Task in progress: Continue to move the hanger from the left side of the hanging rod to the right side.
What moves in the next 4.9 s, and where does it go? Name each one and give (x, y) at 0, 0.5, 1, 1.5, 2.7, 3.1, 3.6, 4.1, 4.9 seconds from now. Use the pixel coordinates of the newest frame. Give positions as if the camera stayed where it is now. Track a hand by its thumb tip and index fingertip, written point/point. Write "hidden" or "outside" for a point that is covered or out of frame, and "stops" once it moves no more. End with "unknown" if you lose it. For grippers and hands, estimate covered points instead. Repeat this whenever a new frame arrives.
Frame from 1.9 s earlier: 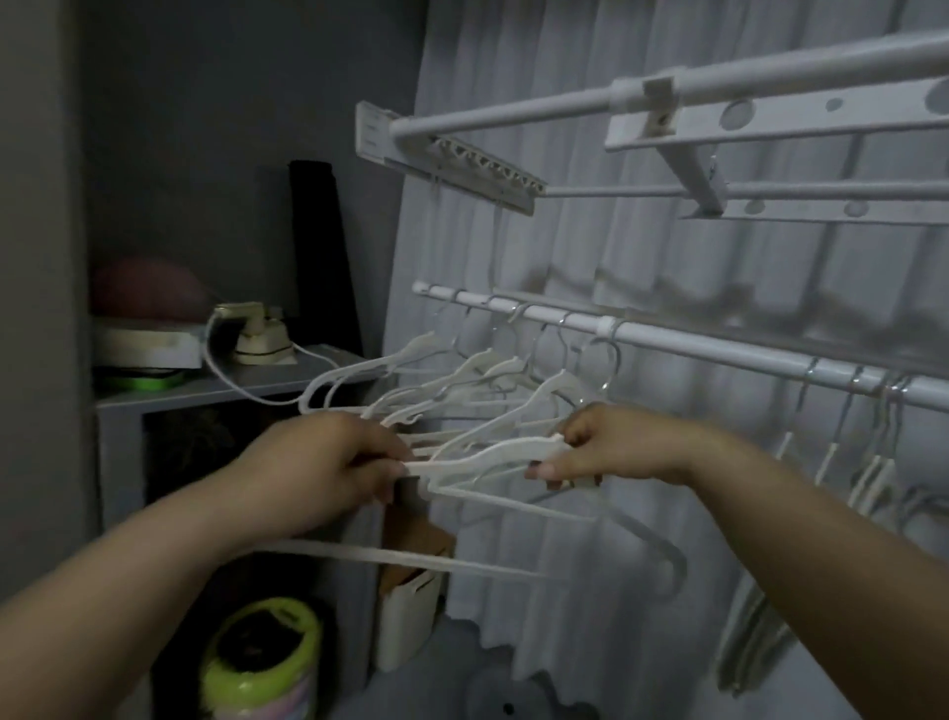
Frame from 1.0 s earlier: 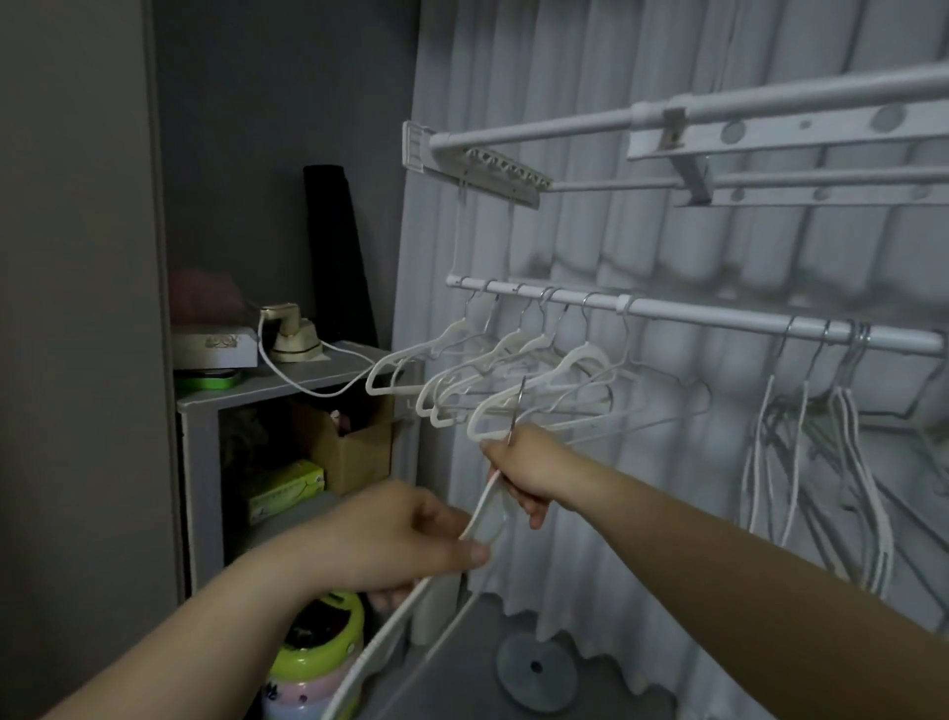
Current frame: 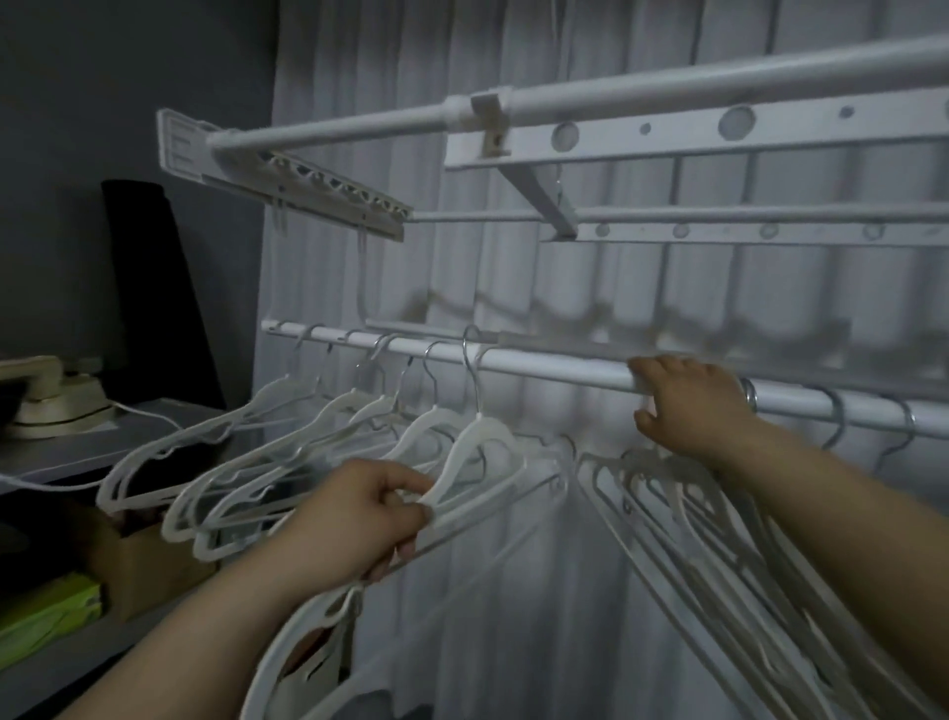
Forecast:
white plastic hanger: (437, 527) (500, 526) (500, 528) (573, 519) stops
white wire hanger: (311, 482) (311, 482) (311, 482) (340, 479) (385, 461) (381, 495) (227, 558) outside outside
white plastic hanger: (393, 475) (393, 475) (393, 475) (381, 482) (434, 488) (417, 489) (384, 503) stops
gray wire hanger: (482, 482) (482, 482) (482, 482) (446, 495) (448, 497) (421, 509) (373, 530) stops
left hand: (428, 506)/(446, 499) (516, 489)/(532, 482) (509, 478)/(512, 482) (300, 427)/(305, 414) (331, 423)/(326, 447) (358, 438)/(364, 450) (132, 515)/(110, 546) outside outside
right hand: (627, 405)/(626, 355) (613, 407)/(609, 348) (589, 402)/(602, 349) (410, 375)/(420, 332) (455, 375)/(458, 336) (456, 374)/(456, 334) (329, 463)/(350, 437) outside outside

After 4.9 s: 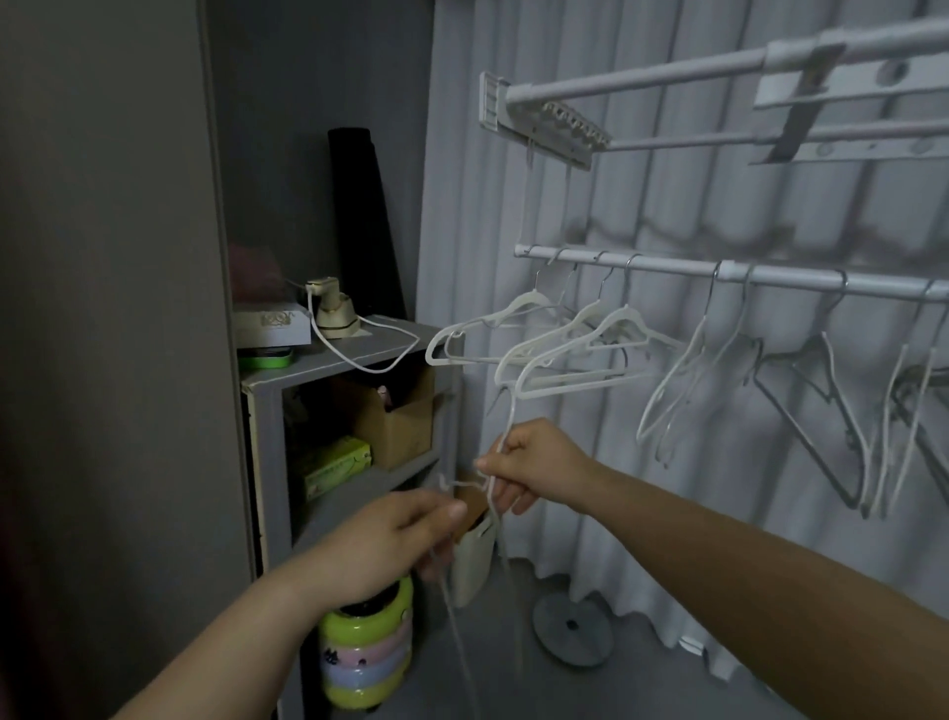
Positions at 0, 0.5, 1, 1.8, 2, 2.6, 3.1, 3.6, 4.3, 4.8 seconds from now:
white wire hanger: (482, 557) (480, 524) (574, 422) (633, 349) (633, 350) (635, 364) (634, 369) (645, 367) hidden hidden
white plastic hanger: (571, 341) (571, 341) (571, 341) (571, 341) (571, 341) (571, 332) (573, 331) (569, 365) (482, 388) (453, 463)
white plastic hanger: (601, 353) (601, 353) (601, 353) (601, 353) (601, 353) (589, 351) (610, 350) (628, 356) (649, 360) (649, 360)
white plastic hanger: (679, 379) (679, 379) (669, 378) (686, 362) (693, 348) (662, 347) (661, 349) (668, 347) (673, 360) (673, 360)
gray wire hanger: (712, 389) (712, 389) (712, 389) (716, 375) (722, 367) (724, 393) stops
left hand: (464, 500)/(472, 522) (483, 501)/(498, 503) (567, 402)/(585, 400) (637, 327)/(649, 320) (639, 335)/(645, 336) (559, 331)/(561, 339) (568, 311)/(566, 324) (560, 343)/(555, 352) (433, 363)/(443, 369) (403, 401)/(410, 404)
right hand: (470, 461)/(489, 477) (508, 424)/(527, 450) (668, 343)/(670, 316) (679, 278)/(682, 243) (652, 269)/(659, 231) (621, 271)/(632, 241) (633, 267)/(641, 252) (648, 282)/(647, 264) (497, 348)/(497, 352) (455, 387)/(469, 400)

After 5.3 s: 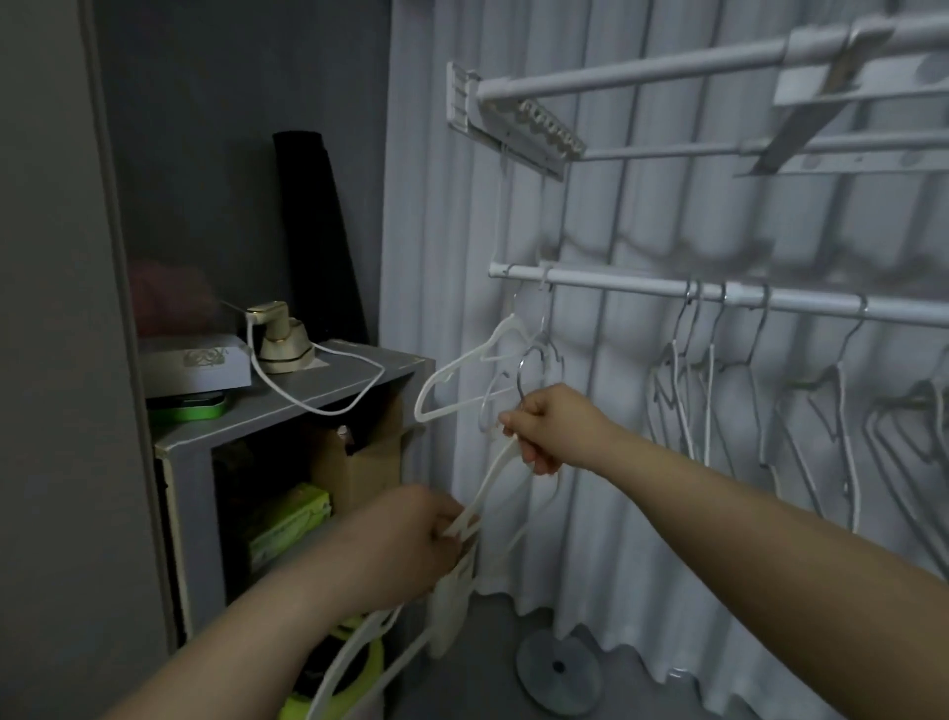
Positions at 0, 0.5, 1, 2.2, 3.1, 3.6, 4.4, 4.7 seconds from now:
white plastic hanger: (460, 542) (557, 408) (582, 379) (579, 374) (585, 374) (580, 391) stops
white plastic hanger: (482, 371) (482, 371) (482, 371) (482, 370) (498, 393) (394, 393) (403, 508) (387, 501)
white wire hanger: (526, 379) (526, 379) (526, 379) (509, 372) (553, 369) (550, 386) stops
white plastic hanger: (709, 416) (709, 416) (699, 394) hidden hidden hidden hidden hidden
left hand: (456, 529)/(475, 542) (542, 405)/(557, 404) (569, 372)/(574, 371) (463, 354)/(465, 368) (478, 366)/(477, 380) (355, 364)/(357, 365) (253, 434)/(258, 399) (370, 474)/(384, 451)
right hand: (494, 411)/(511, 441) (639, 316)/(634, 292) (669, 312)/(661, 279) (525, 292)/(532, 267) (558, 313)/(549, 283) (458, 352)/(460, 314) (377, 412)/(370, 414) (417, 378)/(417, 404)

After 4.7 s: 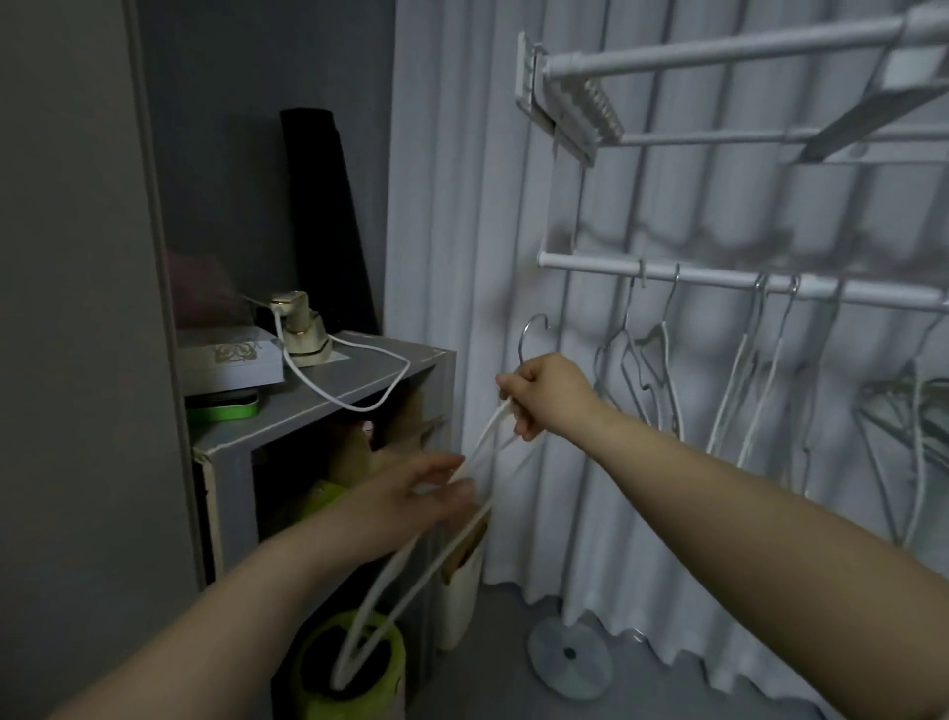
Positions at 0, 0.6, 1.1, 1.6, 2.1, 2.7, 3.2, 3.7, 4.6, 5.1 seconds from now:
white plastic hanger: (657, 389) (657, 389) (668, 378) (658, 371) (662, 383) (679, 376) (670, 392) stops
white plastic hanger: (460, 505) (504, 403) (523, 346) (522, 355) (532, 350) (517, 354) stops
white wire hanger: (626, 386) (626, 386) (634, 374) (619, 367) (619, 375) (608, 377) (607, 385) (509, 456) (516, 535) (476, 526)
left hand: (470, 480)/(472, 454) (477, 398)/(493, 399) (507, 337)/(521, 344) (491, 350)/(503, 358) (549, 319)/(552, 309) (615, 351)/(622, 360) (619, 367)/(627, 370) (492, 450)/(517, 444) (301, 465)/(318, 467) (485, 486)/(490, 500)
right hand: (495, 375)/(503, 403) (549, 298)/(554, 287) (613, 279)/(615, 254) (614, 279)/(621, 244) (636, 298)/(646, 252) (671, 302)/(673, 257) (663, 302)/(662, 262) (551, 359)/(541, 351) (484, 420)/(494, 428) (495, 397)/(520, 415)

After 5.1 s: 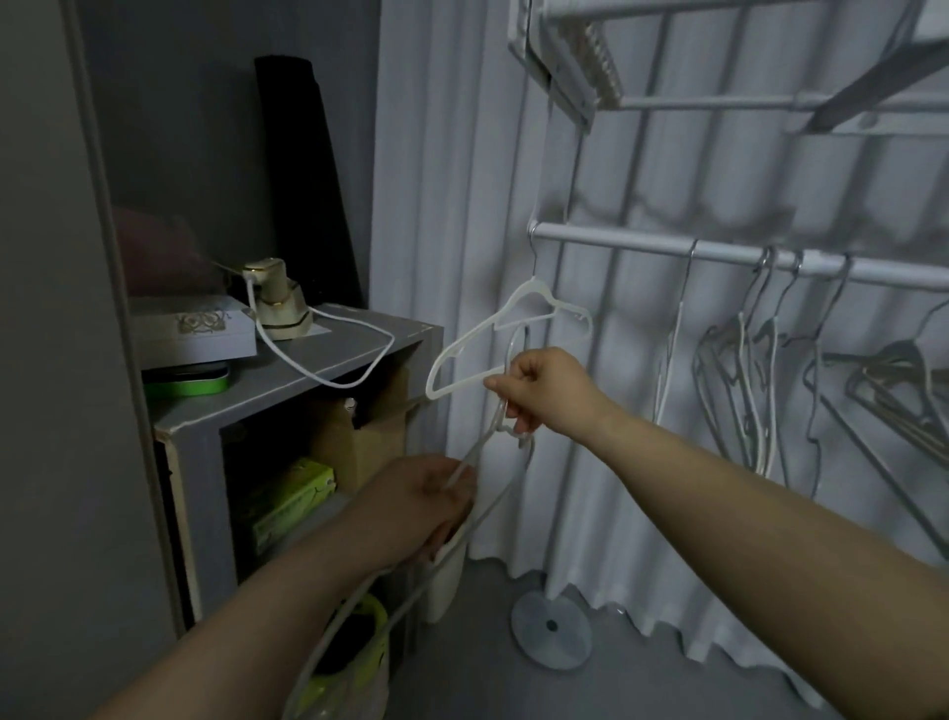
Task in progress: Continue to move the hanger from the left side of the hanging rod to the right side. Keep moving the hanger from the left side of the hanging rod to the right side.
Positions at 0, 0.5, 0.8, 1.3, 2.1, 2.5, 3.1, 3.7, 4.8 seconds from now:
white wire hanger: hidden hidden hidden hidden hidden (735, 380) (723, 398) stops
white plastic hanger: (667, 386) (667, 386) (645, 369) (646, 363) (660, 374) (660, 374) (643, 366) (583, 349) (594, 347)
white wire hanger: (460, 512) (515, 389) (530, 356) (536, 359) stops
white plastic hanger: (730, 393) (730, 393) (730, 393) (730, 393) (706, 397) (719, 380) (705, 381) stops
white plastic hanger: hidden hidden hidden hidden hidden (742, 390) (747, 389) (727, 388) (723, 394)
left hand: (470, 472)/(475, 488) (517, 353)/(535, 342) (541, 321)/(557, 310) (547, 326)/(557, 316) (557, 311)/(562, 297) (674, 402)/(644, 340) (616, 390)/(606, 372) (545, 361)/(545, 361) (561, 362)/(563, 355)
right hand: (483, 376)/(509, 396) (619, 291)/(625, 254) (642, 273)/(650, 231) (642, 270)/(647, 228) (697, 304)/(723, 251) (734, 339)/(774, 288) (702, 369)/(750, 335) (700, 362)/(722, 332) (686, 378)/(724, 346)

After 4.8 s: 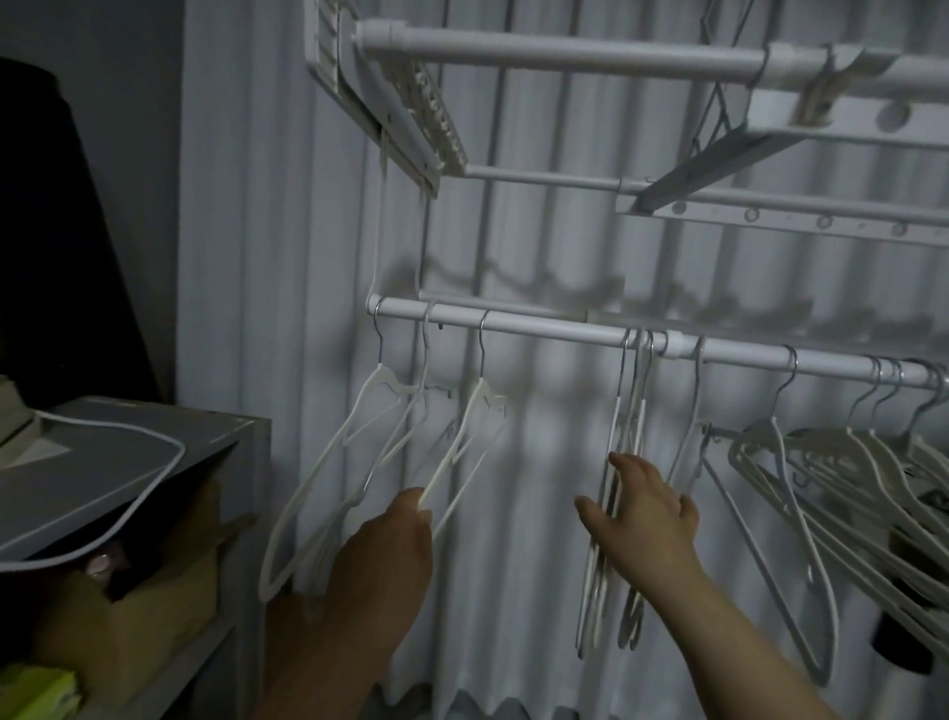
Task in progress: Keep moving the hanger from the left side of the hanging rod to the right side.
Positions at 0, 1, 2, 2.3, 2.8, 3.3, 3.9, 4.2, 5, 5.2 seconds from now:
white wire hanger: (615, 505) (615, 505) (615, 505) (628, 518) (628, 519) (614, 509) (630, 512) stops
white wire hanger: (393, 468) (398, 476) (413, 469) stops
white plastic hanger: (601, 497) (601, 497) (601, 497) (611, 504) (531, 471) (503, 461) (530, 465) (531, 464) (518, 465) (511, 465)
white plastic hanger: (623, 512) (620, 499) (652, 520) (669, 517) (651, 511) (634, 500) (649, 504) (649, 504) (659, 511) (657, 511)
left hand: (419, 489)/(423, 473) (367, 475)/(370, 468) (531, 452)/(538, 458) (625, 521)/(614, 497) (478, 489)/(494, 480) (443, 481)/(454, 471) (473, 475)/(480, 461) (477, 472)/(478, 451) (464, 488)/(486, 521) (460, 491)/(470, 511)
right hand: (576, 488)/(609, 440) (573, 488)/(602, 445) (624, 460)/(633, 426) (633, 449)/(642, 420) (612, 465)/(621, 424) (609, 464)/(617, 425) (617, 465)/(623, 425) stops

